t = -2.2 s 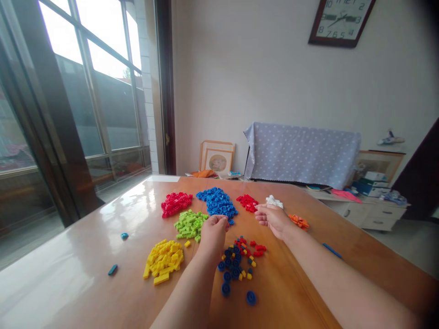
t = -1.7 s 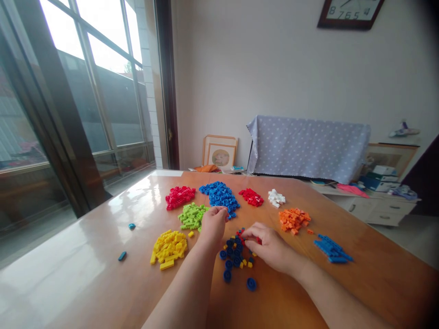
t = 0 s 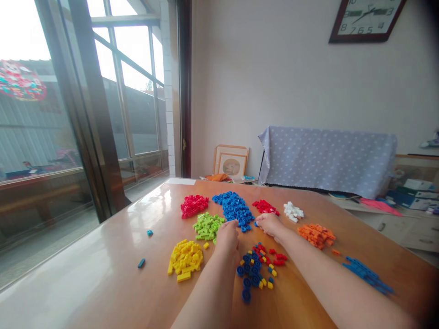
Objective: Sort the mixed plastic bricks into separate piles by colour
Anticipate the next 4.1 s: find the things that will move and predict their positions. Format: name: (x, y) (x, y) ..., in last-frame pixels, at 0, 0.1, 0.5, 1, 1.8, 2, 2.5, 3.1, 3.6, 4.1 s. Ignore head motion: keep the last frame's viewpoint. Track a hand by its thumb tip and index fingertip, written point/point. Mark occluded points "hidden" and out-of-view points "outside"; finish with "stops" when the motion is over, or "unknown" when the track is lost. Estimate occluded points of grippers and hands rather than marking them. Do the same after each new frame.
small blue brick: hidden hidden hidden hidden hidden hidden hidden hidden (252, 249) (257, 223)

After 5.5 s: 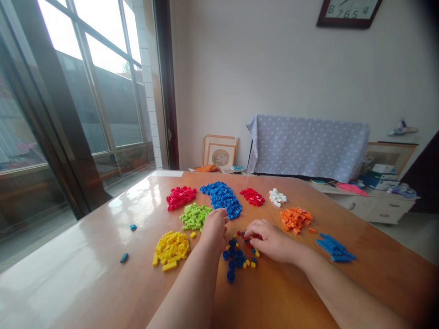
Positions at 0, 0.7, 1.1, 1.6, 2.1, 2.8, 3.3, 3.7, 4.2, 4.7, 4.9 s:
left hand: (227, 210)/(227, 211) (244, 235)/(249, 234) (248, 238)/(254, 237) (263, 247)/(263, 244) (257, 243)/(260, 240) (260, 233)/(256, 229) (261, 226)/(254, 221) (260, 225)/(255, 221) (252, 225)/(251, 221) stops
right hand: (254, 241)/(248, 242) (274, 242)/(266, 239) (270, 244)/(263, 242) (270, 243)/(264, 241) (265, 241)/(263, 240) (263, 229)/(260, 228) (263, 222)/(258, 223) (266, 225)/(266, 220) (265, 226)/(262, 223) (260, 227)/(254, 226) (260, 227)/(257, 227)

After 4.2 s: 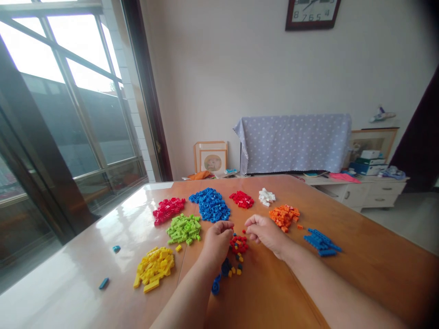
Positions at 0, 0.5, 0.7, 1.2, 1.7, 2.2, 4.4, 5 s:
left hand: (234, 232)/(235, 227) (234, 230)/(234, 226) (234, 229)/(233, 225) (237, 230)/(234, 229) (238, 230)/(235, 230) (236, 227)/(234, 228) (203, 217)/(202, 214) (207, 217)/(205, 214)
right hand: (249, 230)/(247, 228) (246, 232)/(241, 231) (246, 232)/(243, 232) (240, 227)/(238, 225) (239, 228)/(238, 227) (236, 225)/(236, 224) unknown

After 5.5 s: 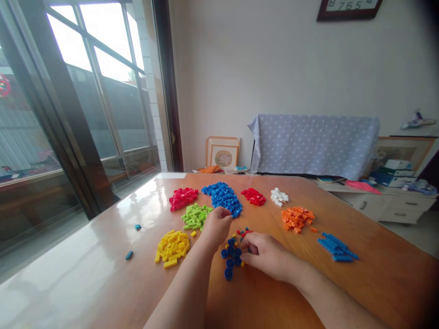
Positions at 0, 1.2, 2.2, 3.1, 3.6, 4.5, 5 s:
right hand: (246, 256)/(246, 254) (258, 219)/(254, 218) (261, 219)/(257, 218) (260, 254)/(256, 251) (263, 253)/(259, 251) (260, 250)/(259, 249) (261, 236)/(259, 238)

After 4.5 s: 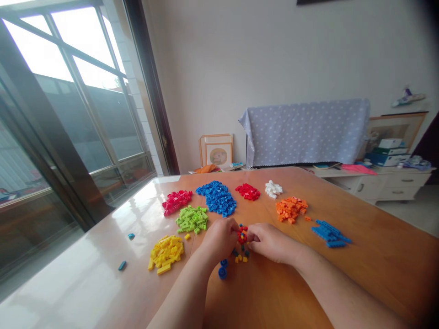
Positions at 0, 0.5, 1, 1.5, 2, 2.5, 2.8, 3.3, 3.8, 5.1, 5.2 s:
left hand: (232, 235)/(239, 235) (244, 233)/(246, 233) (246, 221)/(243, 226) (243, 218)/(241, 220) (243, 218)/(242, 220) (242, 217)/(241, 219) (240, 219)/(240, 219) (240, 219)/(240, 220) (240, 218)/(240, 219) (239, 220)/(238, 223) (238, 219)/(237, 223)
right hand: (252, 246)/(251, 245) (252, 231)/(251, 234) (248, 224)/(246, 226) (249, 218)/(248, 219) (250, 216)/(247, 216) (248, 217)/(246, 216) (246, 219)/(245, 217) (243, 222)/(243, 223) (245, 216)/(246, 218) (241, 223)/(241, 224) (241, 223)/(241, 224)

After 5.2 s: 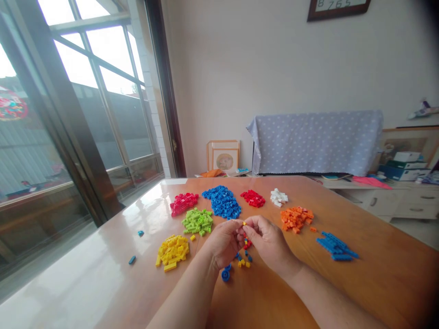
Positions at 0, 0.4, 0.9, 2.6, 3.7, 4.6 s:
right hand: (247, 228)/(246, 229) (248, 228)/(246, 229) (249, 232)/(248, 233) (258, 227)/(256, 233) (256, 229)/(256, 236) (257, 227)/(261, 236)

